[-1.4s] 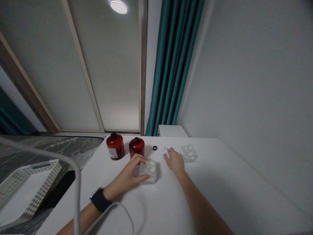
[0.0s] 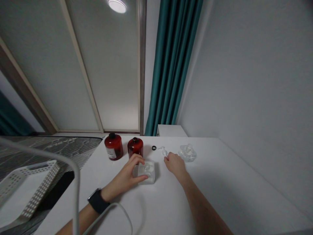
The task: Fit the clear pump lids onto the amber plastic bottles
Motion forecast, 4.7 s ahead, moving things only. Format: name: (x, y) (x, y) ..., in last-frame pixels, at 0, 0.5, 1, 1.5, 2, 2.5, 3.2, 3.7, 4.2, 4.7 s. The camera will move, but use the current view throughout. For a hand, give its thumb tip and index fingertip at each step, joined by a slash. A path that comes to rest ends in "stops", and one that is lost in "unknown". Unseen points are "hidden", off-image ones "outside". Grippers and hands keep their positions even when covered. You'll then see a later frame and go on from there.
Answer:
clear square bottle: (147, 172) (147, 172) (147, 173) (146, 173) (146, 173) (149, 167) (151, 164) (152, 161) (150, 164) (149, 165)
amber plastic bottle: (135, 148) (135, 148) (135, 148) (135, 148) (134, 151) (131, 157) (131, 166) (130, 164) (130, 167) (131, 167)
left hand: (146, 174)/(144, 166) (146, 175)/(145, 167) (142, 170)/(143, 168) (131, 157)/(126, 146) (136, 150)/(131, 136) (136, 154)/(131, 144) (139, 168)/(132, 152) (139, 172)/(136, 153) (139, 176)/(137, 156) (139, 176)/(138, 157)
right hand: (167, 158)/(168, 159) (166, 153)/(169, 155) (155, 158)/(149, 157) (144, 184)/(144, 163) (144, 185)/(144, 165) (146, 177)/(148, 158) (144, 173)/(154, 149) (148, 169)/(159, 144) (148, 172)/(154, 146) (149, 173)/(151, 147)

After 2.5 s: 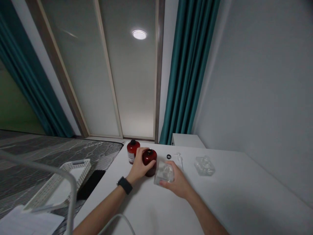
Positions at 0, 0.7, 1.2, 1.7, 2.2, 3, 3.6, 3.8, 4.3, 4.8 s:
clear square bottle: (164, 174) (167, 171) (168, 168) (166, 171) (165, 171) (167, 171) (170, 173) (170, 173) (170, 171) (170, 170)
amber plastic bottle: (150, 162) (149, 170) (148, 168) (149, 170) (149, 170) (150, 171) stops
left hand: (153, 160)/(149, 150) (156, 173)/(150, 157) (156, 177)/(153, 158) (156, 181)/(155, 162) (156, 181)/(155, 162) (158, 180)/(156, 162) (162, 184)/(158, 164) stops
right hand: (162, 183)/(164, 164) (160, 178)/(170, 156) (164, 175)/(174, 153) (164, 178)/(170, 153) (164, 179)/(167, 154) (164, 179)/(166, 153) (168, 181)/(169, 154) (168, 182)/(168, 153) (168, 181)/(167, 151) (167, 180)/(165, 150)

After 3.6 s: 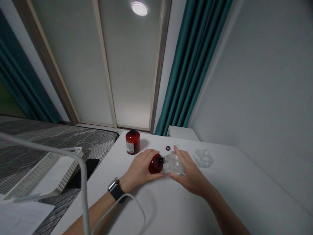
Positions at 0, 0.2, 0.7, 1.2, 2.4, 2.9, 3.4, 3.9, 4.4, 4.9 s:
right hand: (170, 173)/(173, 146) (170, 173)/(172, 145) (171, 172)/(171, 143) (170, 172)/(170, 142) (171, 171)/(169, 142) (171, 171)/(168, 141) (170, 171)/(168, 141) (170, 171)/(168, 141) (169, 170)/(165, 140) (171, 170)/(169, 149)

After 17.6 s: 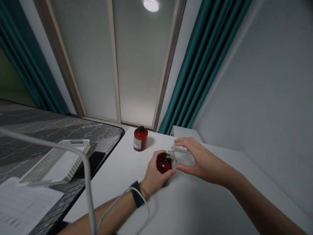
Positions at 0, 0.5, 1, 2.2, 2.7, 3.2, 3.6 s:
right hand: (178, 166)/(173, 148) (177, 166)/(172, 148) (177, 165)/(172, 148) (177, 166)/(172, 148) (182, 160)/(184, 142) unknown

